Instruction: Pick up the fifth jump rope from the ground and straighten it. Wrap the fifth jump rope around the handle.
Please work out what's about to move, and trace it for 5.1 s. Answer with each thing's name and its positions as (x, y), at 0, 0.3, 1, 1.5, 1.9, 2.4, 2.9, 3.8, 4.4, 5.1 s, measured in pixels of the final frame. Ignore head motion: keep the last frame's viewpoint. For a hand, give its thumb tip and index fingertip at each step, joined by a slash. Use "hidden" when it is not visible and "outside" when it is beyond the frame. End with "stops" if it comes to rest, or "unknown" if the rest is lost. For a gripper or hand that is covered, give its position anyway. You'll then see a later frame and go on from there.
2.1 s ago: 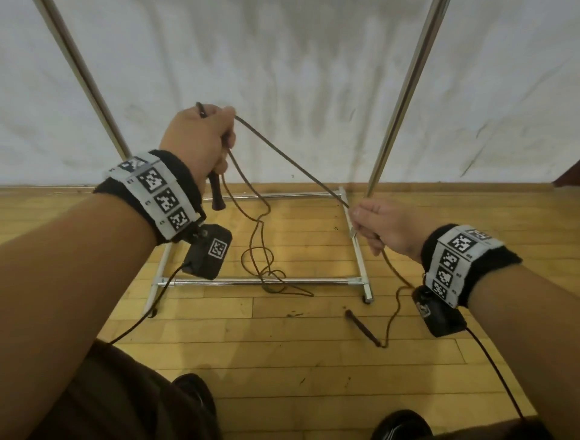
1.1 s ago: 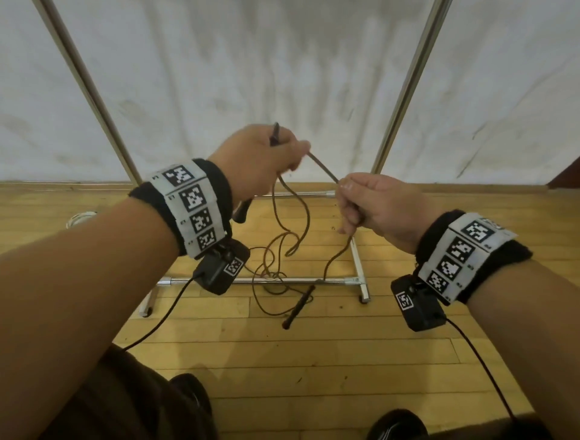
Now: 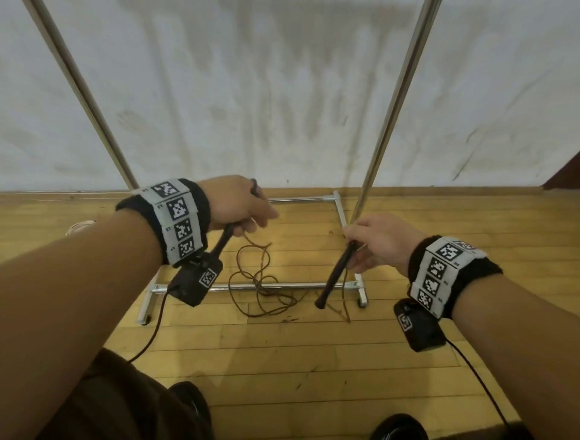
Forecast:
dark jump rope with black handles: (265, 261) (279, 265) (292, 259) (270, 179) (302, 170) (308, 250) (311, 192) (311, 206) (291, 172) (300, 224)
left hand: (273, 214)/(265, 217) (325, 258)/(319, 242) (277, 179)/(297, 178) (153, 118)/(160, 90) (153, 129)/(157, 117) (280, 209)/(292, 209) (307, 186)/(322, 183) (287, 194)/(296, 167) (227, 132)/(231, 135) (320, 184)/(291, 218)
right hand: (343, 230)/(345, 243) (315, 210)/(312, 223) (304, 216)/(291, 211) (348, 249)/(347, 264) (403, 202)/(405, 210) (367, 229)/(359, 206) (297, 206)/(293, 205) (313, 198)/(313, 219) (333, 219)/(340, 236) (300, 210)/(294, 223)

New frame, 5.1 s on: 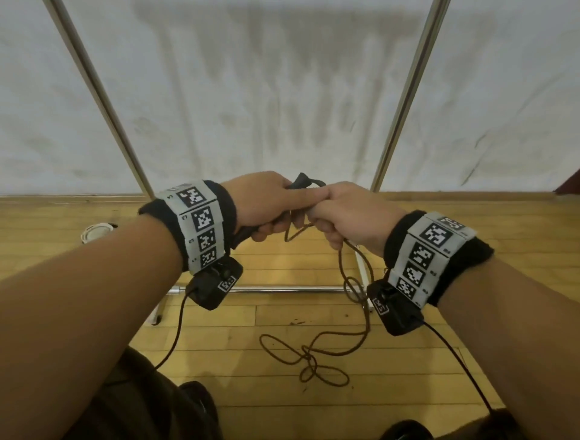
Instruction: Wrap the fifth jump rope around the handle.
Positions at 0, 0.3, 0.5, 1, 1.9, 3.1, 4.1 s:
dark jump rope with black handles: (308, 227) (269, 141) (223, 142) (272, 178) (310, 238) (305, 207) (306, 193)
left hand: (328, 188)/(300, 220) (233, 86)/(227, 105) (134, 57)/(141, 75) (239, 123)/(242, 140) (302, 248)/(292, 238) (296, 222)/(284, 224) (311, 202)/(296, 213)
right hand: (309, 213)/(302, 226) (315, 215)/(325, 235) (337, 259)/(346, 274) (397, 229)/(396, 236) (315, 220)/(315, 230) (328, 188)/(311, 198) (329, 178)/(314, 176)

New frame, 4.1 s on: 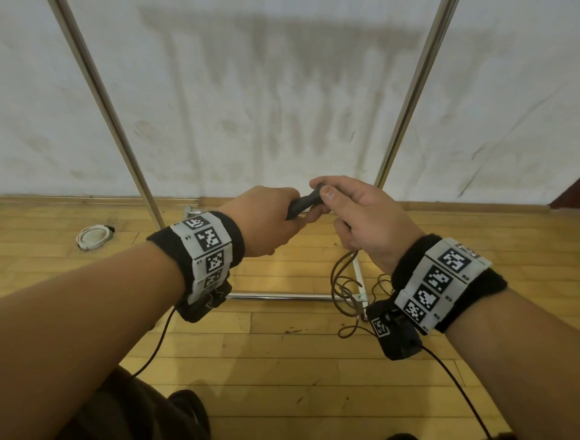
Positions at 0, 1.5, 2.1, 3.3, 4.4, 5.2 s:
dark jump rope with black handles: (306, 203) (309, 216) (323, 255) (310, 233) (289, 207) (261, 191)
left hand: (311, 212)/(295, 222) (280, 218)/(295, 212) (300, 245)/(319, 240) (313, 250)/(292, 242) (312, 219)/(300, 224) (269, 135)/(271, 143)
right hand: (329, 189)/(314, 186) (319, 224)/(324, 233) (323, 246)/(313, 233) (315, 232)/(305, 226) (287, 238)/(274, 243) (308, 236)/(301, 190)

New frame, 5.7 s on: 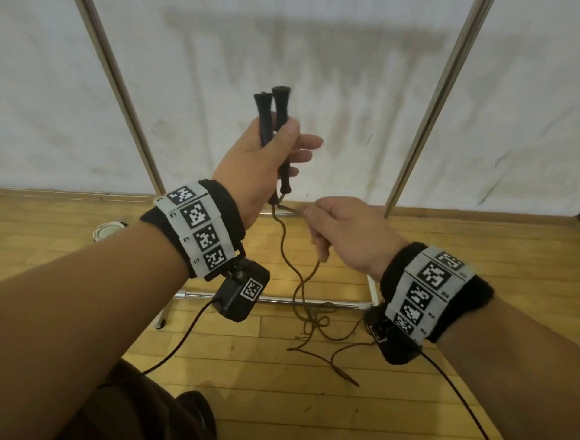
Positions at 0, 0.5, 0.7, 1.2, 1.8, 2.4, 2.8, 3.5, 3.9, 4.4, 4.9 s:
dark jump rope with black handles: (281, 191) (279, 185) (275, 223) (321, 233) (333, 258) (317, 242) (346, 221) (343, 271) (350, 220) (316, 237) (338, 248)
left hand: (289, 122)/(293, 127) (276, 107)/(277, 125) (289, 151)/(284, 153) (325, 252)/(305, 245) (333, 274)/(321, 265) (300, 241)/(298, 242) (346, 233)/(340, 231) (324, 259)/(327, 258) (346, 232)/(335, 231) (293, 233)/(289, 243) (331, 251)/(325, 231)
right hand: (303, 204)/(312, 238) (277, 240)/(270, 255) (308, 237)/(312, 255) (343, 224)/(350, 240) (347, 229)/(355, 242) (329, 234)/(333, 249) (344, 205)/(333, 220) (333, 259)/(345, 258) (357, 212)/(352, 224) (316, 253)/(326, 269) (343, 226)/(333, 239)

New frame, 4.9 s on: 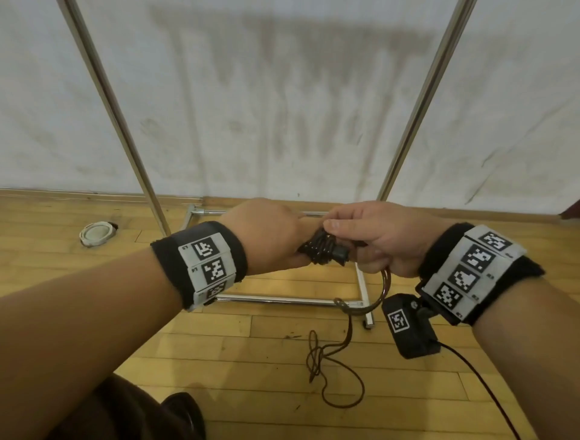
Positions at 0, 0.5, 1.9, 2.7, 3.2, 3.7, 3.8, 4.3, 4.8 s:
dark jump rope with black handles: (324, 247) (338, 181) (329, 287) (308, 197) (309, 251) (303, 201) (310, 204) (300, 238) (303, 194)
left hand: (316, 250)/(312, 231) (301, 186)/(280, 143) (312, 303)/(307, 293) (321, 183)/(315, 206) (307, 272)/(306, 274) (317, 192)/(309, 211) (320, 210)/(316, 223) (299, 257)/(295, 255) (315, 175)/(310, 199)
right hand: (327, 225)/(319, 238) (358, 174)/(340, 195) (314, 251)/(327, 268) (317, 246)/(322, 274) (308, 246)/(329, 257) (308, 235)/(319, 261) (316, 244)/(326, 265) (313, 226)/(320, 240) (319, 238)/(317, 256)

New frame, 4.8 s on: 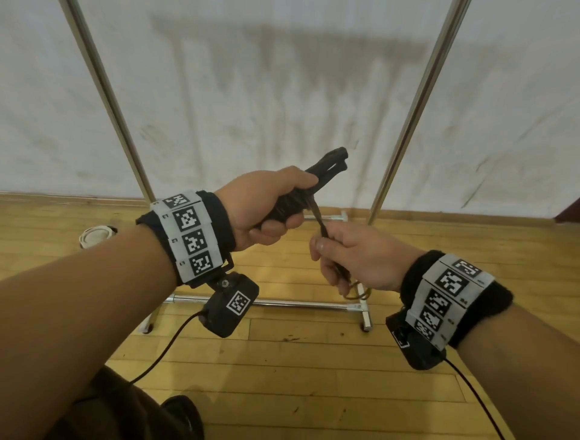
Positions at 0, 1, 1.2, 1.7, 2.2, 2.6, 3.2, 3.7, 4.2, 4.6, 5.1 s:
dark jump rope with black handles: (301, 197) (290, 191) (266, 152) (282, 196) (299, 207) (320, 279) (294, 202) (330, 297) (289, 192) (324, 260) (300, 213)
left hand: (312, 178)/(308, 202) (311, 170)/(303, 193) (273, 126)/(277, 150) (293, 176)/(289, 196) (313, 189)/(303, 203) (320, 294)/(311, 285) (313, 204)/(305, 210) (324, 316)/(313, 300) (298, 209)/(299, 204) (334, 273)/(321, 278) (304, 226)/(303, 227)
right hand: (316, 240)/(314, 257) (314, 229)/(316, 249) (319, 236)/(321, 253) (304, 254)/(315, 216) (294, 223)/(292, 219) (320, 258)/(320, 261) (306, 228)/(308, 251) (324, 262)/(340, 270) (309, 225)/(307, 243) (322, 274)/(323, 279) (314, 226)/(314, 234)

